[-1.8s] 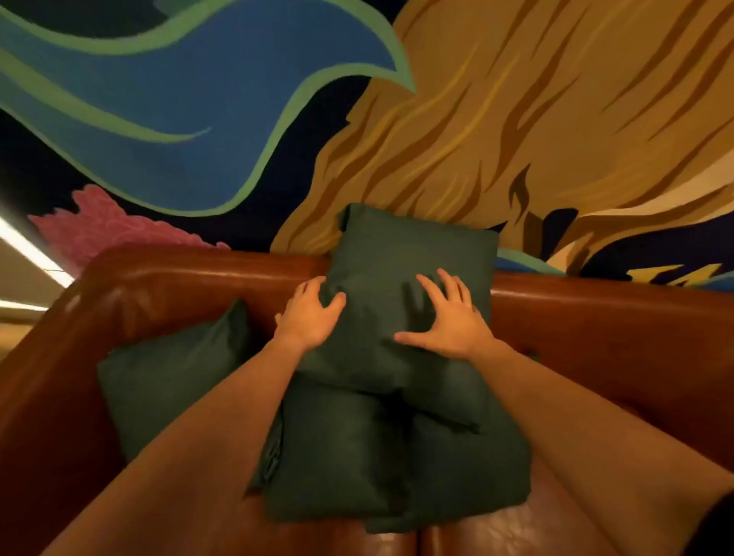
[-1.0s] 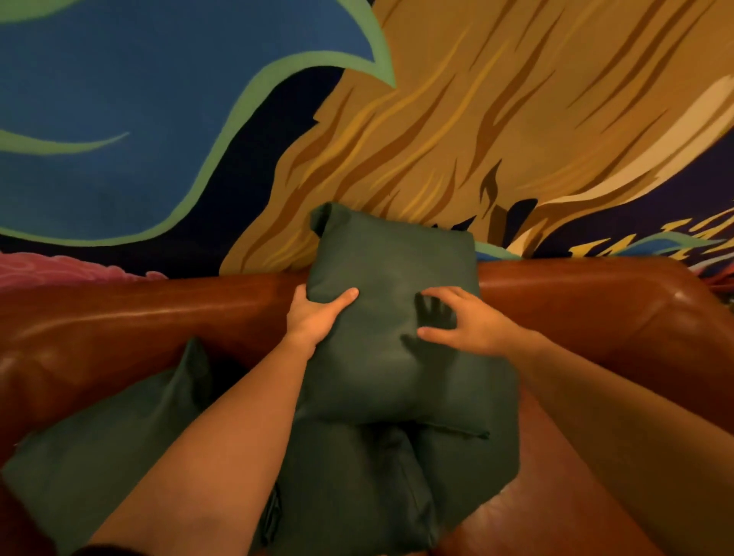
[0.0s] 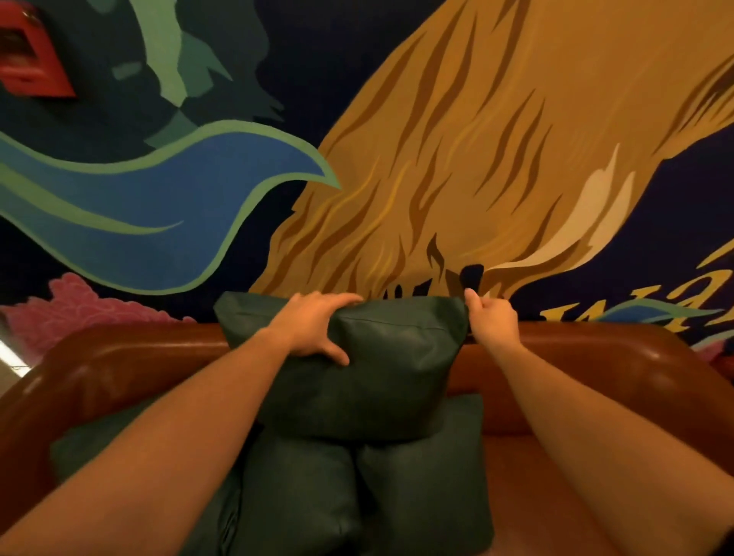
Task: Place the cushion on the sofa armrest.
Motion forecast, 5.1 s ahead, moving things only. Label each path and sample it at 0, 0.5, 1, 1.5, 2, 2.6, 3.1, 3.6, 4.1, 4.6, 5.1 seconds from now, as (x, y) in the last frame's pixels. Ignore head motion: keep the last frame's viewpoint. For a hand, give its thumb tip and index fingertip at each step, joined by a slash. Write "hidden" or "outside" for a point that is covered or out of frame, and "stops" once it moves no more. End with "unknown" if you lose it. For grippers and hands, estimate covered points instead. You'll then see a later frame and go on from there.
dark green cushion: (353, 365) (352, 368) (355, 370) (344, 360) (339, 356) (379, 362) (314, 391) (287, 398) (319, 364) (323, 358) (316, 347)
left hand: (353, 363)/(363, 297) (348, 367)/(347, 301) (351, 364)/(351, 305) (282, 359)/(296, 296) (280, 335)/(284, 288) (335, 306)/(323, 306) (348, 325)/(314, 325) (268, 399)/(274, 355) (286, 377)/(294, 287) (299, 376)/(301, 289) (271, 328)/(265, 285)
right hand: (468, 289)/(467, 321) (472, 297)/(474, 318) (390, 362)/(394, 309) (393, 353)/(396, 299) (378, 348)/(376, 283) (368, 297)/(410, 291) (375, 285)/(361, 319) (362, 365)/(292, 283) (349, 360)/(332, 295) (348, 351)/(348, 281) (353, 322)/(365, 271)

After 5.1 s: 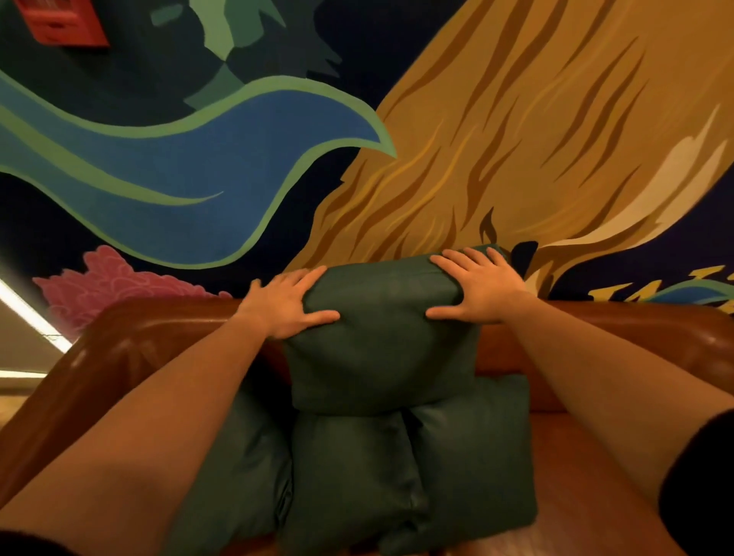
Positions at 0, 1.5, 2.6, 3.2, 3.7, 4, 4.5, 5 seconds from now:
dark green cushion: (384, 332) (548, 296) outside outside outside (720, 521) (697, 490) (685, 475)
left hand: (339, 313)/(324, 265) (524, 251)/(490, 187) outside outside outside outside (727, 386)/(722, 392) (665, 374)/(649, 383)
right hand: (427, 307)/(433, 251) (681, 313)/outside outside outside outside outside outside (724, 543)/outside

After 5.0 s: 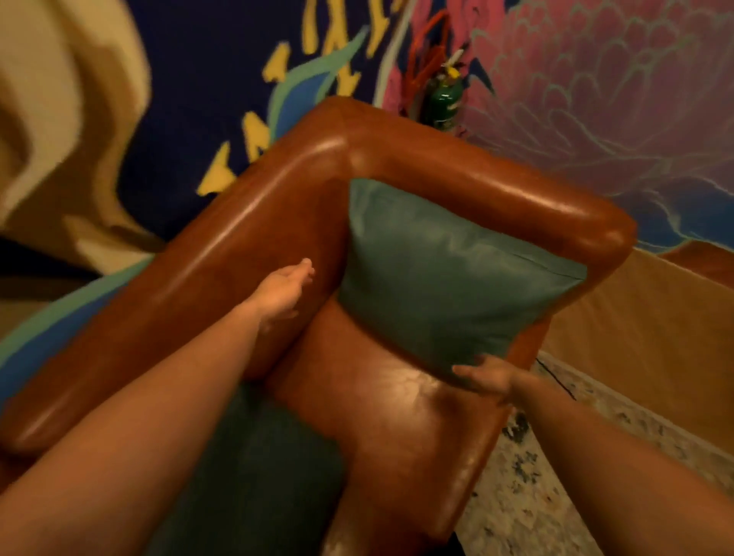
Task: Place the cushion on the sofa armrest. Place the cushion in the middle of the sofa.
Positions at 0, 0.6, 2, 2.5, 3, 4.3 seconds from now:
dark green cushion: (264, 481) (264, 481) (284, 471) (299, 496) (311, 512) (325, 508)
left hand: (307, 257)/(313, 268) outside outside outside outside outside
right hand: (450, 367)/(468, 364) outside/(111, 508) outside outside outside outside

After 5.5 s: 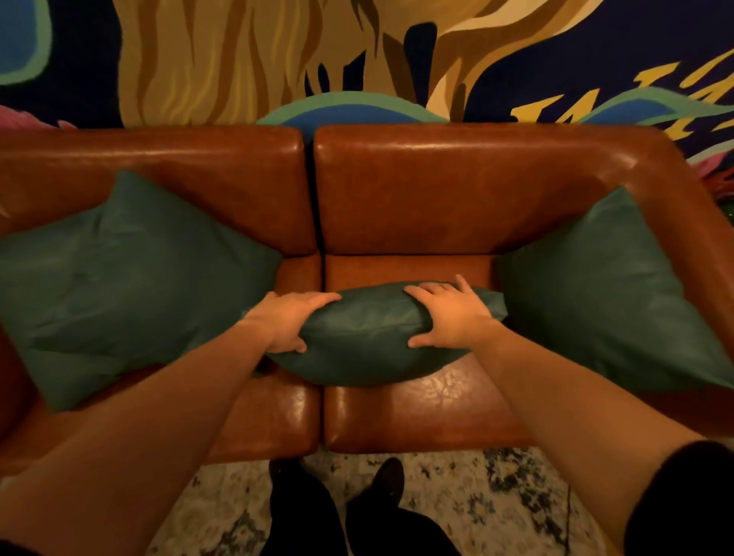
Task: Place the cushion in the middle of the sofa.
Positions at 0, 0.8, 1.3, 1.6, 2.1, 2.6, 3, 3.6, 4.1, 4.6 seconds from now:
dark green cushion: (373, 332) (376, 318) (375, 319) (374, 308) (367, 295) (364, 251) (360, 244) (363, 244) (413, 240) (428, 243)
left hand: (305, 351)/(338, 293) (324, 317)/(297, 274) (267, 285)/(257, 295) (263, 269)/(265, 273) (259, 234)/(262, 242) (272, 181)/(271, 186) (267, 172)/(268, 181) (317, 216)/(294, 211) (378, 213)/(351, 204) (393, 216)/(361, 208)
right hand: (409, 345)/(406, 284) (432, 314)/(454, 262) (466, 274)/(469, 276) (465, 256)/(467, 261) (474, 220)/(463, 238) (458, 177)/(455, 190) (452, 165)/(441, 178) (414, 213)/(426, 200) (468, 207)/(480, 197) (495, 221)/(510, 204)

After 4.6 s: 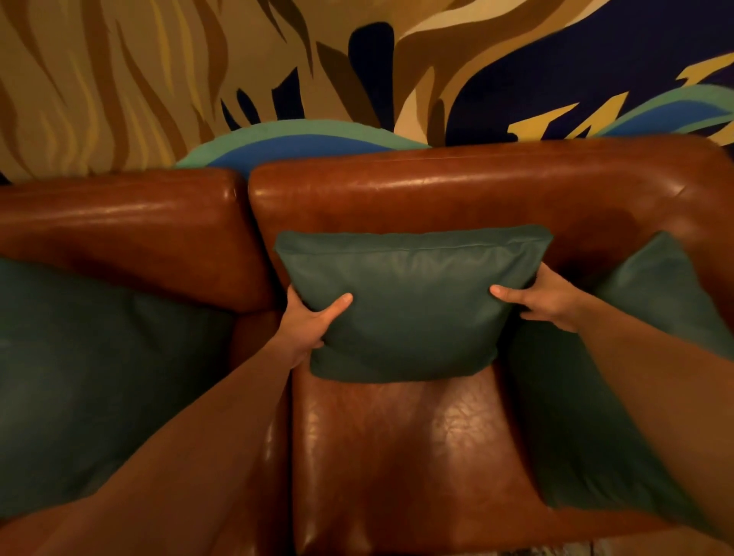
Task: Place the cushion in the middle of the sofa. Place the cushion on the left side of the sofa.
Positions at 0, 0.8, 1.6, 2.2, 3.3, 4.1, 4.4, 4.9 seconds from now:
dark green cushion: (407, 302) (413, 287) stops
dark green cushion: (92, 367) (92, 367) (138, 371) (196, 396) (210, 536) (293, 516) (285, 469) (267, 397)
left hand: (349, 295)/(311, 278) (89, 360)/(95, 342) outside outside outside/(53, 495) (173, 421)/(177, 397) (104, 390)/(111, 406) (13, 406)/(45, 401)
right hand: (489, 291)/(510, 258) (203, 346)/(214, 349) outside/(3, 326) (38, 466)/(98, 356) outside/(83, 496) outside outside/(324, 554) (327, 408)/(342, 390)

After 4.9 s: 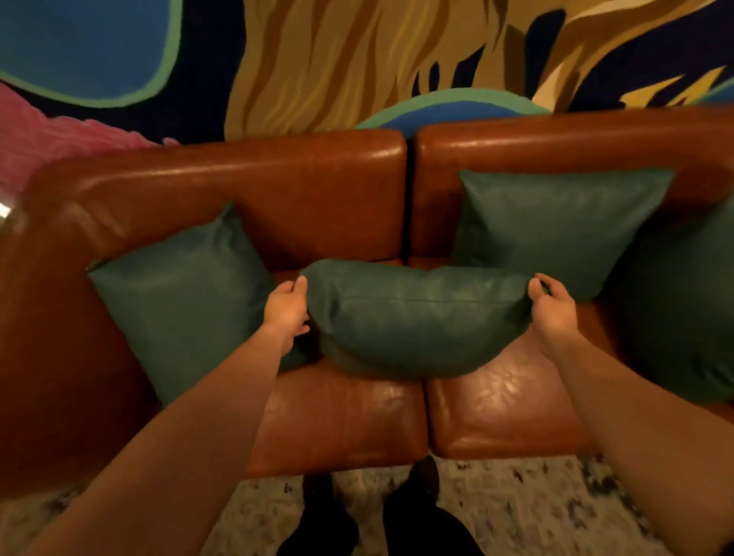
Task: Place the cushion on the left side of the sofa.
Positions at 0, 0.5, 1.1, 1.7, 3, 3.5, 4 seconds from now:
dark green cushion: (415, 318) (408, 326) (383, 319) (371, 321) (376, 327) (372, 328) (377, 332)
dark green cushion: (189, 304) (189, 304) (189, 304) (196, 314) (13, 306) (104, 334) (92, 337)
left hand: (300, 277)/(302, 284) (288, 295)/(292, 314) (163, 324)/(154, 329) (227, 270)/(197, 220) (2, 306)/outside (111, 373)/(114, 418) (143, 399)/(172, 421)
right hand: (527, 284)/(528, 278) (437, 282)/(444, 245) (361, 337)/(356, 267) (358, 335)/(355, 268) (359, 339)/(352, 270) (356, 342)/(351, 272) (357, 348)/(350, 275)

